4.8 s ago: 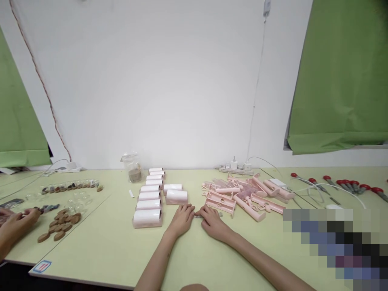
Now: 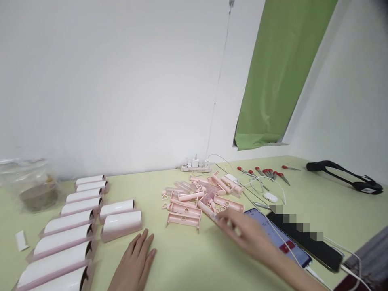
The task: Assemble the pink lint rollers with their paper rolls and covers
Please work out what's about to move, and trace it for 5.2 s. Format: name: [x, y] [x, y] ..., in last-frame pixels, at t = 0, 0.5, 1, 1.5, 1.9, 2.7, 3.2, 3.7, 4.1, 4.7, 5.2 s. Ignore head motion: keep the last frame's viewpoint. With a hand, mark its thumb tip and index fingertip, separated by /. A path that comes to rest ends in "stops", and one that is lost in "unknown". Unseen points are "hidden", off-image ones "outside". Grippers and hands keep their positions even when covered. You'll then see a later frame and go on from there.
white paper roll: [58, 285] [58, 285] outside [170, 235] [173, 232] [187, 218] [158, 234] [173, 262] [172, 264] [170, 264] [163, 247]
translucent pink cover: outside outside outside [172, 241] [175, 235] [144, 251] [139, 252] [132, 253] stops
round pink end cap: hidden hidden hidden hidden hidden [182, 238] [183, 233] [174, 233] [174, 236] [173, 234] [152, 230]
left hand: [151, 254]/[154, 236] [114, 279]/[118, 253] outside [169, 205]/[161, 220] [172, 203]/[164, 210] [131, 261]/[127, 241] [154, 218]/[151, 206] [178, 246]/[173, 228] [176, 248]/[168, 222] [171, 244]/[167, 221] [158, 243]/[151, 230]

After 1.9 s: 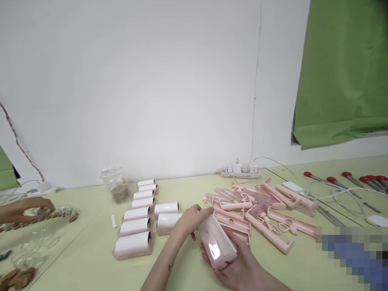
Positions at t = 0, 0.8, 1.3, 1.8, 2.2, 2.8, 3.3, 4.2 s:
white paper roll: [216, 239] [230, 228] [201, 237] [218, 270] [217, 271] [214, 270] [206, 251] [227, 265]
translucent pink cover: [218, 242] [189, 250] [185, 248] [180, 245] stops
round pink end cap: hidden [226, 248] [226, 242] [217, 240] [216, 243] [215, 241] [195, 231] [227, 283]
left hand: [212, 209]/[205, 215] [179, 256]/[175, 237] [195, 220]/[192, 209] [221, 255]/[215, 235] [219, 255]/[209, 228] [213, 250]/[209, 227] [201, 245]/[193, 231] unknown
right hand: [222, 227]/[206, 238] [231, 219]/[215, 222] [226, 228]/[217, 229] [222, 239]/[211, 231] [225, 255]/[209, 231] [225, 247]/[211, 228] [229, 234]/[213, 232] [230, 289]/[224, 216]

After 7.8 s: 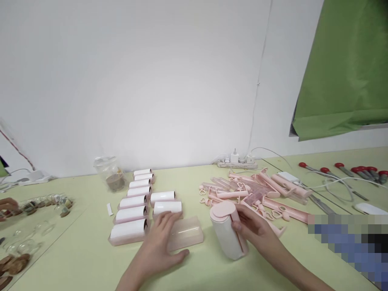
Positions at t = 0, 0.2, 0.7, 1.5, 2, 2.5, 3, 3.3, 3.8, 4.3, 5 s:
white paper roll: [228, 234] [227, 240] [208, 253] [217, 258] [217, 258] [216, 255] [216, 256] [217, 259] [216, 262] [201, 280] [205, 274]
translucent pink cover: [186, 234] [210, 251] [206, 261] [209, 265] [206, 269] [205, 265] [204, 269] [205, 271] [209, 282] outside hidden
round pink end cap: [221, 212] [210, 224] hidden hidden hidden hidden hidden hidden hidden hidden hidden
pink roller frame: [238, 229] [229, 224] [208, 241] [215, 247] [215, 249] [214, 245] [214, 246] [213, 250] [214, 252] [200, 268] [209, 262]
translucent pink handle: hidden hidden hidden hidden hidden [224, 233] [216, 234] [213, 236] [207, 239] [200, 242] [201, 233]
pink cap with heart loop: hidden hidden hidden [202, 203] [202, 203] [202, 203] [202, 203] [202, 203] [203, 202] [204, 200] [201, 216]
left hand: [188, 255]/[188, 218] [200, 263]/[196, 220] [207, 267]/[192, 219] [208, 268]/[206, 240] [208, 270]/[205, 235] [208, 265]/[200, 229] [207, 265]/[200, 230] [210, 269]/[203, 234] [205, 269]/[200, 239] [196, 264]/[185, 214] [220, 227]/[208, 231]
right hand: [232, 223]/[225, 210] [226, 227]/[219, 212] [203, 252]/[193, 237] [208, 184]/[209, 184] [203, 181]/[204, 180] [227, 241]/[221, 236] [220, 235]/[223, 236] [216, 237]/[214, 242] [192, 245]/[192, 228] [204, 196]/[202, 195] [200, 211]/[197, 217]

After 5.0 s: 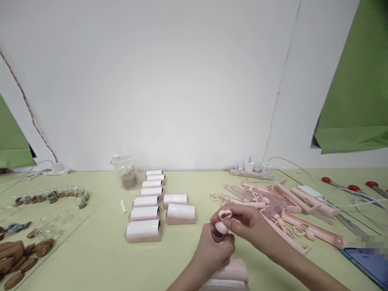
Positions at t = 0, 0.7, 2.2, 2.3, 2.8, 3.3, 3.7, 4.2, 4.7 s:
white paper roll: [224, 284] [225, 283] outside outside outside outside outside outside hidden
pink roller frame: [230, 272] [231, 270] [232, 278] [233, 280] [233, 279] [234, 280] [234, 282] [232, 280] hidden
translucent pink handle: [218, 240] [217, 241] [220, 245] [221, 246] [218, 244] [220, 247] [221, 247] [221, 245] hidden
pink cap with heart loop: [223, 221] [220, 227] [220, 232] [221, 234] [219, 231] [221, 235] [223, 236] [222, 233] [223, 233]
left hand: [239, 236]/[226, 239] [232, 245]/[227, 238] [238, 248]/[231, 237] [240, 249]/[232, 239] [239, 238]/[233, 241] [246, 245]/[233, 238] [243, 246]/[236, 237] [246, 256]/[230, 243] [222, 232]/[226, 243]
right hand: [220, 217]/[216, 222] [222, 225]/[219, 235] [215, 224]/[217, 237] [216, 226]/[217, 236] [216, 224]/[221, 236] [213, 226]/[211, 240] [216, 227]/[217, 243] [214, 226]/[222, 239] [211, 234]/[191, 232]

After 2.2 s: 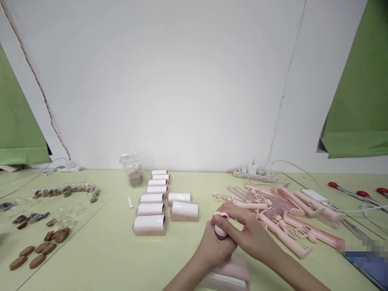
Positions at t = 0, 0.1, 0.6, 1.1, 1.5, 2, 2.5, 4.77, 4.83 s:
pink roller frame: [232, 268] [233, 270] [232, 269] [233, 270] [233, 272] [232, 270] hidden [238, 264] [233, 263]
translucent pink handle: [221, 238] [221, 239] [219, 238] [221, 240] [222, 241] [222, 239] hidden [222, 250] [223, 249]
left hand: [238, 242]/[231, 232] [240, 243]/[232, 233] [239, 233]/[233, 235] [245, 239]/[233, 232] [243, 241]/[236, 232] [245, 249]/[231, 237] [223, 227]/[227, 238] [209, 225]/[233, 252] [205, 224]/[230, 249]
right hand: [216, 217]/[218, 230] [217, 219]/[218, 229] [218, 217]/[222, 229] [214, 219]/[212, 232] [217, 219]/[218, 235] [216, 220]/[222, 231] [212, 226]/[194, 223] [222, 212]/[203, 223] [228, 205]/[207, 216]

